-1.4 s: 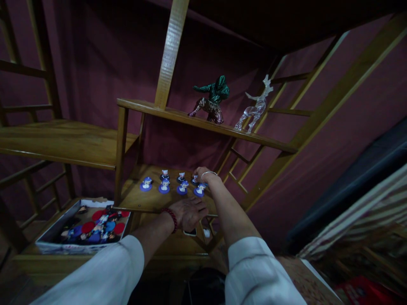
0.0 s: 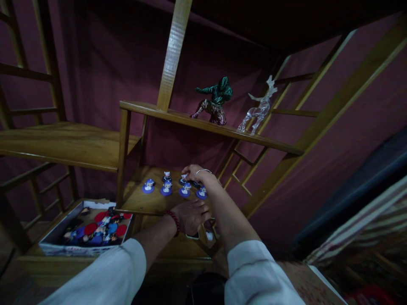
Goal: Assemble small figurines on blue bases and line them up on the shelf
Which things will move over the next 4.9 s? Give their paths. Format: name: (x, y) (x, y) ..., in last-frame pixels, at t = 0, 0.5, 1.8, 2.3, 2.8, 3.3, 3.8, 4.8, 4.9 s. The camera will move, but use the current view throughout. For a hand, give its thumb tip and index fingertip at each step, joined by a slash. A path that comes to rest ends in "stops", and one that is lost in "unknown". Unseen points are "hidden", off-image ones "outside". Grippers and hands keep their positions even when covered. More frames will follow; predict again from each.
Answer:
right hand: (185, 181)/(182, 174) (185, 181)/(181, 177) (167, 179)/(165, 176) (163, 178)/(161, 174) (180, 175)/(177, 169) (194, 175)/(192, 169) (210, 180)/(208, 175) (198, 183)/(194, 178) (198, 184)/(194, 179)

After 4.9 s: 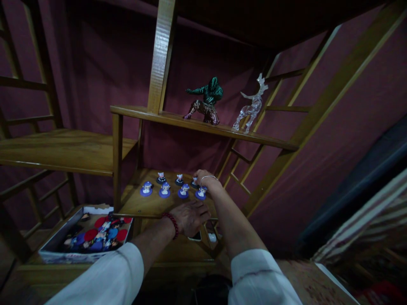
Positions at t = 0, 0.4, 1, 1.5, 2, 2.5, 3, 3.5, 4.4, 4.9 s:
left hand: (203, 226)/(210, 218) (203, 227)/(209, 218) (203, 226)/(211, 218) (203, 226)/(211, 218) (203, 227)/(209, 220) (203, 227)/(204, 222) (201, 228)/(205, 221) (183, 216)/(189, 214) (185, 210)/(186, 199) (186, 210)/(187, 199)
right hand: (196, 185)/(193, 180) (195, 183)/(192, 179) (195, 182)/(192, 178) (200, 176)/(199, 172) (201, 193)/(206, 182) (198, 197)/(202, 185) (197, 197)/(200, 185) (196, 197)/(202, 186) (196, 197)/(199, 187) (196, 197)/(199, 187)

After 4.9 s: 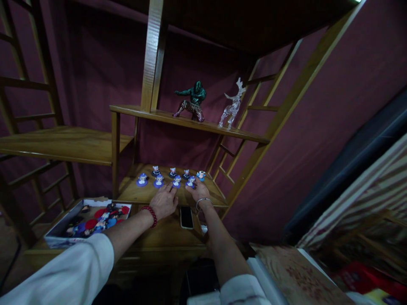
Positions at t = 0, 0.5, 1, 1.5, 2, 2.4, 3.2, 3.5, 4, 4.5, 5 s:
left hand: (177, 197)/(178, 188) (175, 199)/(178, 191) (162, 197)/(165, 184) (164, 194)/(162, 184) (163, 194)/(163, 184) (163, 194)/(164, 184) (163, 195)/(164, 184) (163, 195)/(164, 184) (163, 195)/(164, 185) (153, 213)/(160, 197) (137, 240)/(150, 215)
right hand: (187, 187)/(190, 179) (187, 186)/(193, 177) (187, 187)/(192, 178) (187, 186)/(192, 179) (186, 186)/(192, 179) (187, 186)/(191, 179) (187, 187)/(189, 180) (186, 187)/(190, 179) (188, 186)/(193, 177) (198, 194)/(199, 191) (162, 226)/(161, 220)

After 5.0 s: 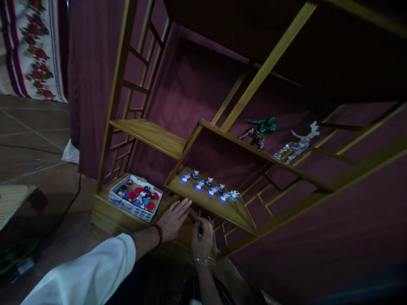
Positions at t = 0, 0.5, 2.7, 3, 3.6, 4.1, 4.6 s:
left hand: (177, 225)/(191, 210) (154, 220)/(162, 209) (137, 199)/(139, 199) (136, 197)/(138, 195) stops
right hand: (199, 224)/(197, 218) (161, 219)/(156, 213) (144, 202)/(142, 197) (143, 201)/(144, 194) stops

